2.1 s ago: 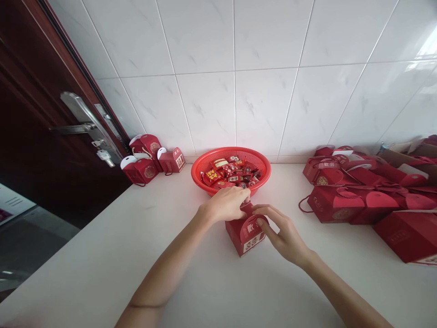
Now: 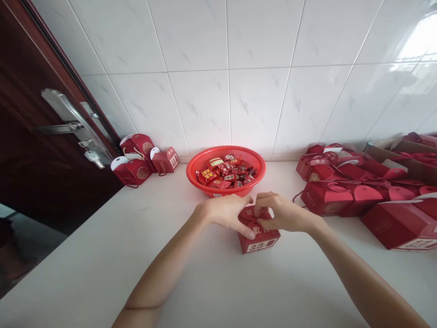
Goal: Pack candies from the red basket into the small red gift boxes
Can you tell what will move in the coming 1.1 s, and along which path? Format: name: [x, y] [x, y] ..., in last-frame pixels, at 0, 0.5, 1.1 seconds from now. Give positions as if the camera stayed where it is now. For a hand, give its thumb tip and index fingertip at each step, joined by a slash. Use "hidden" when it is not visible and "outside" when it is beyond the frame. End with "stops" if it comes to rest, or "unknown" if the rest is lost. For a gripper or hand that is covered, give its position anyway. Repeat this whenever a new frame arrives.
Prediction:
small red gift box: [258, 231] [271, 226] [277, 224]
left hand: [255, 241]/[253, 211] [273, 243]/[269, 207] [282, 244]/[277, 212]
right hand: [264, 221]/[263, 223] [270, 218]/[268, 204] [271, 219]/[279, 201]

